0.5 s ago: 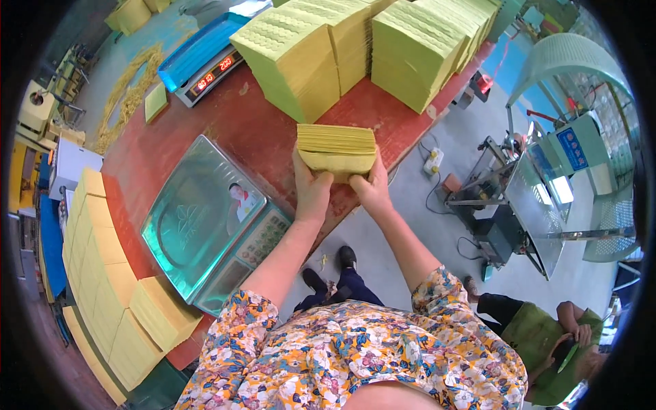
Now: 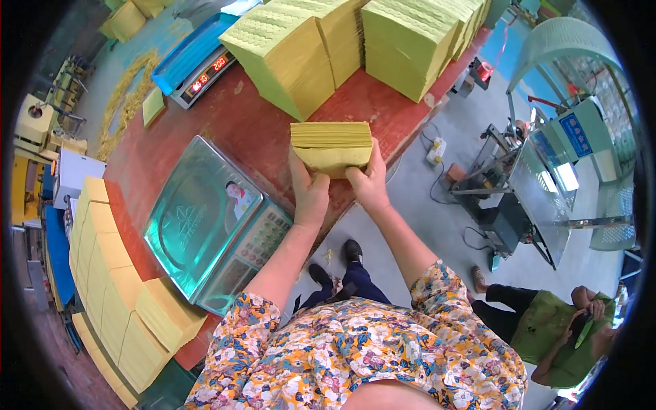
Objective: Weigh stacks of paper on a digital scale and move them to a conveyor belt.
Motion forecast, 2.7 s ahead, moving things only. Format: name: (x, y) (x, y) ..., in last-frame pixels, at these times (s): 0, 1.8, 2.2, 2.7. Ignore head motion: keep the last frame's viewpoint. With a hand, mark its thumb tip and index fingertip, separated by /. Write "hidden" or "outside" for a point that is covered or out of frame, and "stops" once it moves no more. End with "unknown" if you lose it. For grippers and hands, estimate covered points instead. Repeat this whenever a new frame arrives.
stack of yellow embossed paper: (331, 148) (138, 321) (153, 304) (157, 310)
left hand: (323, 180)/(305, 139) (127, 343)/(136, 329) (146, 319)/(153, 313) (149, 325)/(153, 317)
right hand: (353, 170)/(354, 137) (140, 302)/(145, 292) (152, 293)/(158, 285) (156, 299)/(162, 289)

